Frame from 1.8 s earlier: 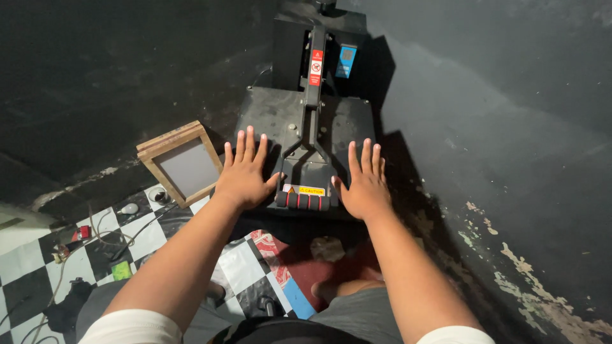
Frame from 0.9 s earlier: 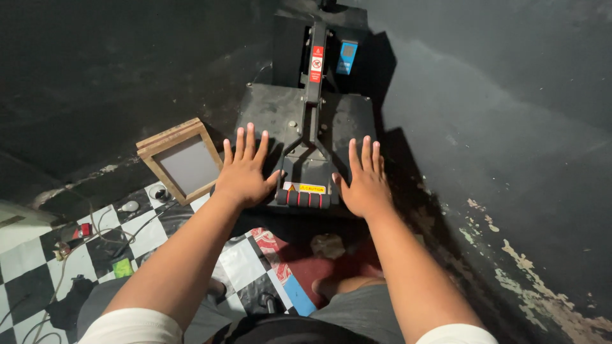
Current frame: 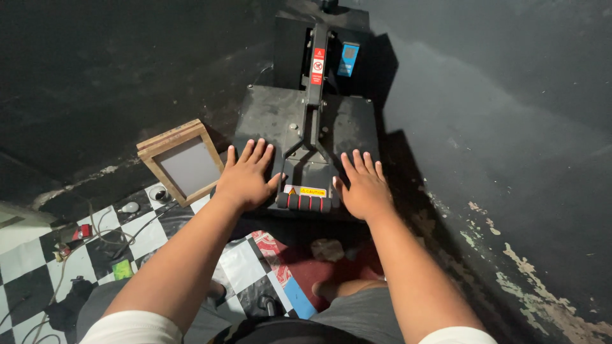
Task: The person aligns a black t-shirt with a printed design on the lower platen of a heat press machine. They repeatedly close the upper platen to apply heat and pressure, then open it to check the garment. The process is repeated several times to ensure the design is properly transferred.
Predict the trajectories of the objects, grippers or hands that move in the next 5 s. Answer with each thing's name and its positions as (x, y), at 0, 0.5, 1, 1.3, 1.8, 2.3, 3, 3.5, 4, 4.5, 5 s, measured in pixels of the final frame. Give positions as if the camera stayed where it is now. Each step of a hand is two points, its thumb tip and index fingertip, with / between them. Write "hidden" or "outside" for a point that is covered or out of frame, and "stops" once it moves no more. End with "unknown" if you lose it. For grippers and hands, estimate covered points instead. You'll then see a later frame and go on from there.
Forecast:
left hand: (283, 175)/(271, 148) (281, 175)/(269, 143) (281, 175)/(273, 150) (294, 218)/(295, 186) (327, 223)/(323, 195) (335, 210)/(313, 205) stops
right hand: (334, 178)/(344, 155) (334, 178)/(349, 149) (334, 178)/(344, 156) (335, 179)/(343, 155) (335, 179)/(342, 156) (337, 179)/(354, 143) (339, 178)/(355, 144) (334, 180)/(339, 155) (339, 178)/(354, 144) (333, 180)/(340, 156) (338, 179)/(353, 146)

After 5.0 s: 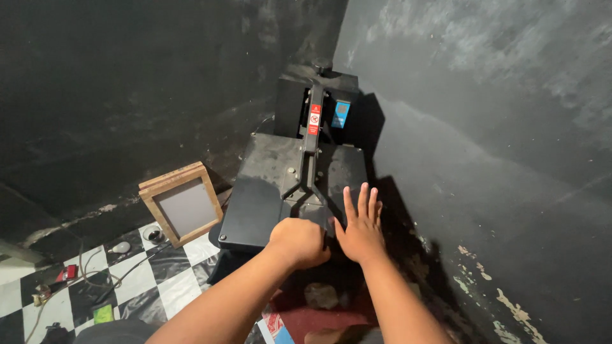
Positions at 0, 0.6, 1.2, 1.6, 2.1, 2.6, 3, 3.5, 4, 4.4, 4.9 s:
left hand: (331, 252)/(309, 248) (331, 246)/(313, 244) (306, 225)/(320, 177) (244, 206)/(261, 192) (279, 212)/(270, 191) (278, 214)/(267, 189) (278, 213)/(269, 191) (277, 213)/(268, 191) (276, 213)/(268, 189) (276, 215)/(265, 183) (277, 214)/(268, 192)
right hand: (335, 219)/(348, 189) (331, 221)/(335, 197) (328, 221)/(332, 199) (332, 222)/(337, 189) (328, 219)/(335, 198) (278, 255)/(292, 233) (279, 247)/(291, 243) (279, 249)/(288, 227) (284, 243)/(291, 234) (279, 247)/(291, 232) (279, 247)/(291, 231)

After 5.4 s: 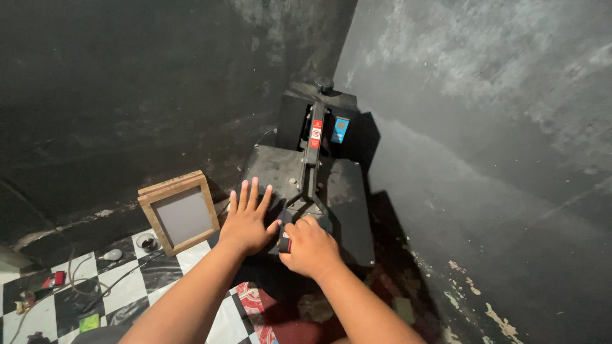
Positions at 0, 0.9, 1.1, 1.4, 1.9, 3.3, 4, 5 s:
left hand: (280, 221)/(269, 189) (280, 222)/(270, 189) (279, 222)/(270, 190) (279, 222)/(270, 201) (278, 222)/(268, 188) (280, 220)/(274, 201) stops
right hand: (281, 252)/(293, 238) (281, 253)/(293, 239) (283, 252)/(293, 239) (281, 252)/(293, 238) (283, 250)/(293, 237) (290, 253)/(302, 243) (298, 250)/(303, 245) (297, 250)/(305, 246)

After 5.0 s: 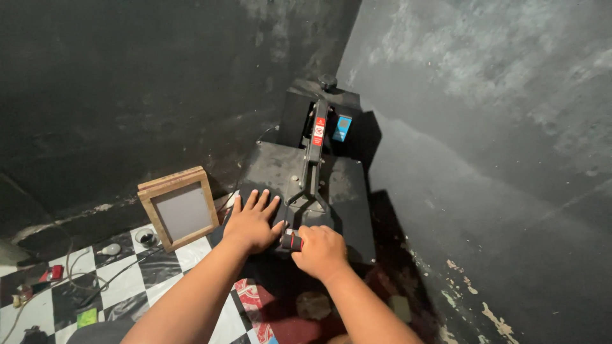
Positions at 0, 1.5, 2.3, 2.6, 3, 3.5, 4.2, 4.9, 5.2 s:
left hand: (285, 222)/(277, 199) (264, 215)/(271, 191) (280, 220)/(268, 184) (283, 221)/(274, 185) (285, 223)/(279, 201) (282, 222)/(277, 190) (281, 222)/(277, 201) stops

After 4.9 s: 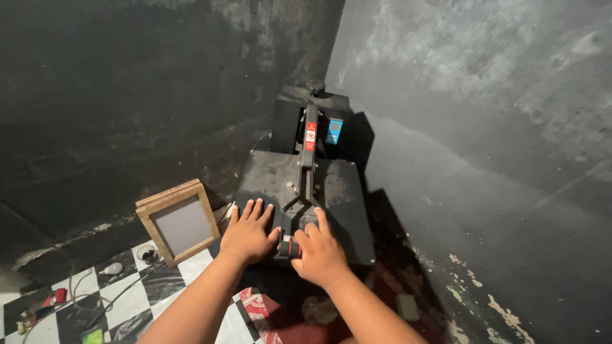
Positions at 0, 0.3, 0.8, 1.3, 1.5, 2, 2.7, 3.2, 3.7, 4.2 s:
left hand: (279, 228)/(270, 205) (279, 229)/(270, 206) (277, 232)/(267, 209) (277, 232)/(267, 205) (278, 230)/(268, 203) (256, 231)/(262, 226) (232, 241)/(246, 233) (265, 236)/(250, 231) (267, 233)/(267, 212) (265, 235)/(266, 215)
right hand: (299, 257)/(300, 242) (300, 261)/(303, 246) (303, 255)/(306, 250) (288, 245)/(304, 227) (368, 234)/(365, 221) (376, 251)/(364, 234) (375, 252)/(362, 236) (360, 248)/(354, 241) (304, 254)/(309, 244) (371, 256)/(362, 242)

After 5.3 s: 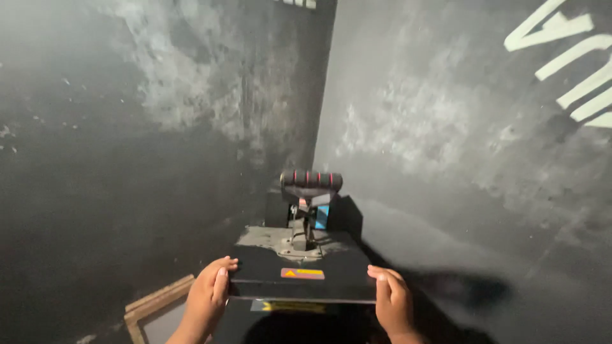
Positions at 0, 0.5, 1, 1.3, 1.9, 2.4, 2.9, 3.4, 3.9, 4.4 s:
black heat press upper platen with lever handle: (302, 261) (306, 239) stops
left hand: (222, 270)/(237, 269) (229, 224)/(243, 233) (276, 326)/(267, 297) (275, 338)/(270, 308) (276, 342)/(270, 314) outside/(268, 325) outside/(268, 324) outside/(268, 323) outside/(266, 321) outside/(263, 318)
right hand: (384, 276)/(369, 272) (387, 235)/(371, 237) (327, 322)/(332, 299) (326, 335)/(325, 309) (329, 340)/(327, 314) outside/(330, 324) outside/(333, 322) outside/(333, 321) stops

